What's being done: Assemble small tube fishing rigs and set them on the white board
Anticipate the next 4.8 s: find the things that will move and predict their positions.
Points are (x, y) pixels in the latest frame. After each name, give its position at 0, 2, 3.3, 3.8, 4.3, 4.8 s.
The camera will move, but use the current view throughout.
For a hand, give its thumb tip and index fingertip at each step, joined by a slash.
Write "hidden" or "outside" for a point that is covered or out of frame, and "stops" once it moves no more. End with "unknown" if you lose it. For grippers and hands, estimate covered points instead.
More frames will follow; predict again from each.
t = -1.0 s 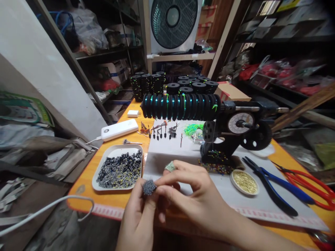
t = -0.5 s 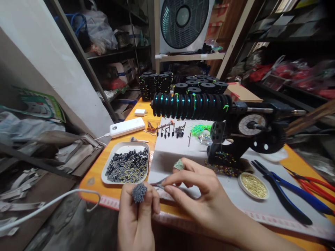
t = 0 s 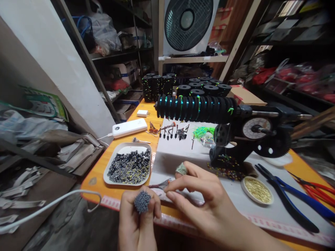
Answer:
gray stopper bead bunch: (142, 202) (144, 202) (145, 187) (149, 200) (156, 213) (137, 215)
orange stopper bead bunch on wire loops: (163, 185) (163, 185) (160, 175) (164, 183) (171, 193) (151, 189)
small black tube rig: (193, 143) (195, 136) (190, 136) stops
left hand: (148, 195)/(150, 208) (161, 187)/(167, 190) (154, 178)/(159, 179) (172, 184)/(168, 187) (179, 193)/(177, 196) (161, 190)/(161, 201)
right hand: (172, 190)/(167, 199) (200, 136)/(196, 143) (191, 182)/(188, 190) (185, 194)/(177, 197) (182, 191)/(178, 197) (185, 185)/(182, 191)

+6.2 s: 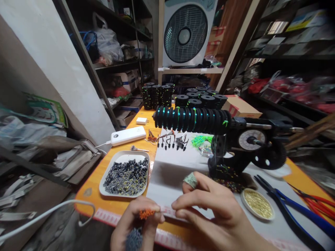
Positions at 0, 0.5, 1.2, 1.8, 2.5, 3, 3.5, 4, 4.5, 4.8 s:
gray stopper bead bunch: hidden (123, 246) (157, 197) (170, 199) (139, 212) (152, 214) (97, 249) (133, 174) (131, 174) (142, 192)
orange stopper bead bunch on wire loops: hidden (134, 208) (172, 194) stops
right hand: (179, 206)/(173, 214) (189, 205)/(185, 213) (182, 195)/(180, 201) (182, 195)/(178, 200) (181, 200)/(173, 207) (178, 205)/(173, 208) (184, 209)/(176, 217) (180, 207)/(174, 216) (183, 207)/(177, 214) (184, 210)/(185, 217)

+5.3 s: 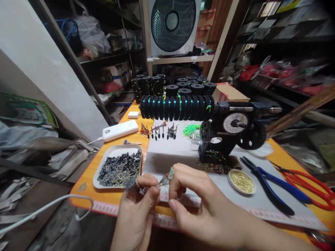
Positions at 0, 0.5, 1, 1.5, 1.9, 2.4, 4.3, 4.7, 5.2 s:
gray stopper bead bunch: (131, 185) (132, 186) (132, 186) (132, 186) (132, 186) (133, 187) hidden (149, 185) (137, 189)
right hand: (174, 203)/(180, 207) (173, 201)/(180, 206) (173, 201)/(180, 205) (173, 200)/(179, 205) (173, 199)/(180, 204) (169, 190)/(174, 197) (166, 202)/(159, 210) (163, 184)/(160, 189) (165, 186)/(161, 192)

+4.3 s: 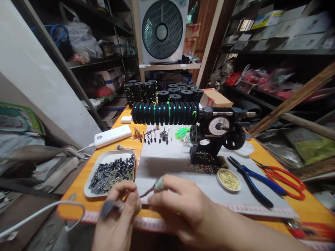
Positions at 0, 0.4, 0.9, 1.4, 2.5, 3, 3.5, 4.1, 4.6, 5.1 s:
gray stopper bead bunch: hidden (142, 189) (130, 194) (128, 198) (153, 183) (133, 197) (125, 201) (115, 207) (116, 206) (102, 208)
orange stopper bead bunch on wire loops: (149, 191) (149, 191) (149, 191) (149, 191) (161, 182) (154, 180) (142, 182) (135, 187) (135, 186) (121, 179)
right hand: (158, 205)/(151, 214) (156, 187)/(153, 192) (157, 189)/(154, 195) (156, 191)/(150, 197) (167, 174)/(166, 180) (161, 180)/(158, 184) (164, 182)/(160, 188) (163, 186)/(158, 192) (162, 184)/(156, 189) (168, 183)/(166, 191)

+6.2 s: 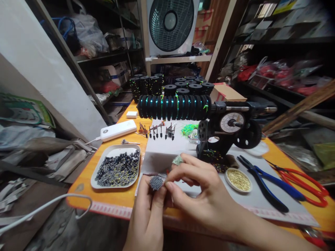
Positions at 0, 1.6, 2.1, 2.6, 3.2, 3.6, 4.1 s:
gray stopper bead bunch: (156, 183) (113, 221) (114, 215) (115, 210) (156, 187) (155, 189) (136, 195)
left hand: (164, 182)/(163, 177) (127, 208)/(133, 212) unknown
right hand: (171, 183)/(170, 191) (172, 183)/(163, 191) (157, 234)/(147, 226) (173, 183)/(168, 191) (168, 181)/(164, 189) (167, 183)/(160, 188) (166, 187)/(162, 195)

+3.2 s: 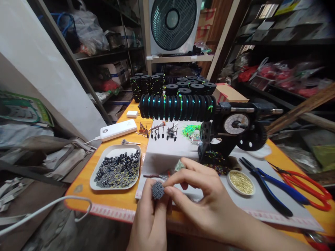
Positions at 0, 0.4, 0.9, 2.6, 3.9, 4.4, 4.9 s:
gray stopper bead bunch: (158, 190) (156, 192) (137, 199) hidden (99, 195) (137, 144) (134, 149)
left hand: (166, 186)/(168, 188) (161, 189)/(163, 185) (147, 192)/(151, 207) unknown
right hand: (171, 185)/(166, 192) (170, 186)/(163, 192) (168, 190)/(165, 199) (184, 176)/(172, 183) (179, 190)/(167, 196) (172, 189)/(166, 200) (172, 188)/(166, 196)

